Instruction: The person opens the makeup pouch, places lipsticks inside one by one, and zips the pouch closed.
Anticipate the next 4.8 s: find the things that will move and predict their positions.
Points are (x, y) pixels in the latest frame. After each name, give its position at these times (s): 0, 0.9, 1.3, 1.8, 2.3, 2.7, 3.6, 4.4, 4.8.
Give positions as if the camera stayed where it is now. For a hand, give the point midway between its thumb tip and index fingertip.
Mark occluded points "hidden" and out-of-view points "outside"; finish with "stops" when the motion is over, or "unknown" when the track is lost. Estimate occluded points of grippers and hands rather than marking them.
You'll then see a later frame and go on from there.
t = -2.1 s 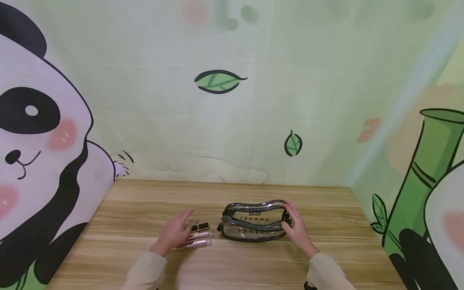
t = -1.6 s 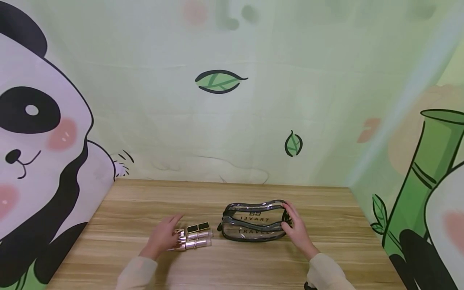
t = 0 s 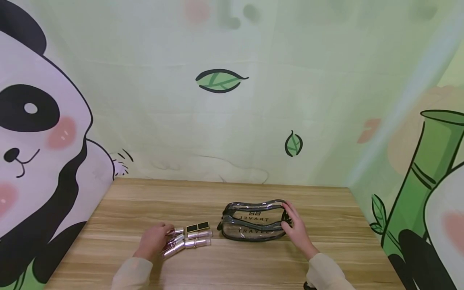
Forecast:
silver lipstick tube: (175, 232) (177, 228) (181, 223) (187, 217) (197, 211) (204, 209) (221, 208) (238, 211) (245, 212)
left hand: (173, 227) (178, 223) (181, 218) (186, 212) (195, 207) (201, 204) (217, 203) (232, 206) (239, 207)

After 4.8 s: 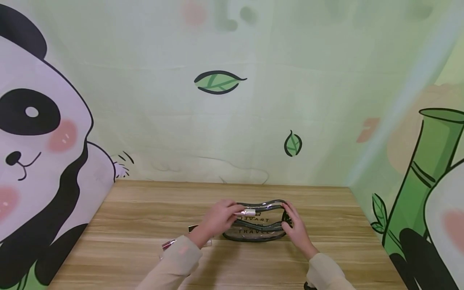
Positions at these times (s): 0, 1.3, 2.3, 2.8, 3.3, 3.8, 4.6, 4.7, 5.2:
silver lipstick tube: (245, 213) (257, 219) hidden hidden hidden hidden hidden hidden hidden
left hand: (239, 207) (249, 211) (248, 212) (248, 212) (247, 212) (246, 210) (228, 203) (223, 203) (210, 207)

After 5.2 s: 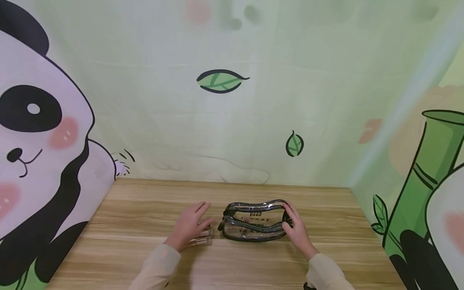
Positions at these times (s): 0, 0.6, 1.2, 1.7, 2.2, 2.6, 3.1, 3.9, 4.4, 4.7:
black and gold square lipstick: (200, 226) (200, 226) (200, 226) (201, 225) (201, 225) (201, 225) (202, 224) (202, 217) (202, 211) (205, 208)
left hand: (211, 206) (201, 212) (198, 217) (197, 219) (197, 219) (197, 220) (198, 219) (196, 213) (196, 208) (198, 205)

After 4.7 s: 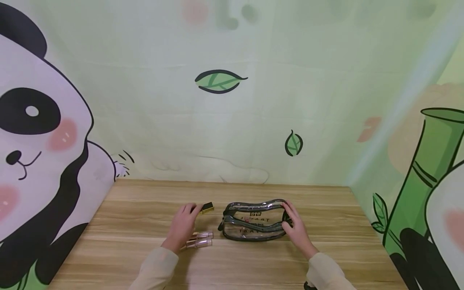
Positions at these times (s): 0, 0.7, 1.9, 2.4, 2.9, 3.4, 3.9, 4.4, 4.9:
black and gold square lipstick: (204, 209) (214, 201) (243, 207) (251, 210) (258, 215) (259, 217) (259, 218) hidden hidden
left hand: (198, 206) (206, 198) (232, 202) (239, 205) (245, 208) (248, 210) stops

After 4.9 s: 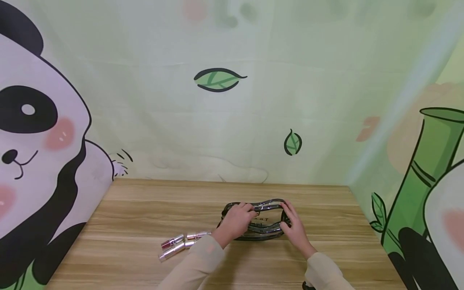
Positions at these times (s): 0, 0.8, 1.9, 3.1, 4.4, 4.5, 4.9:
left hand: (247, 212) (248, 209) (234, 209) (201, 214) (175, 228) (175, 229) (172, 233)

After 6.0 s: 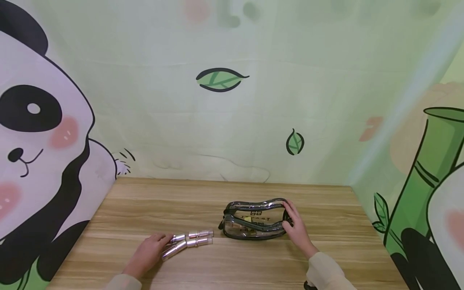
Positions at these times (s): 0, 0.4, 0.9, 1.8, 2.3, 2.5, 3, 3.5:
red and silver lipstick: (175, 240) (175, 240) (175, 239) (176, 232) (180, 228) (182, 224) (187, 219) (191, 213)
left hand: (172, 233) (170, 233) (171, 232) (172, 227) (175, 221) (177, 220) (183, 215) (187, 210)

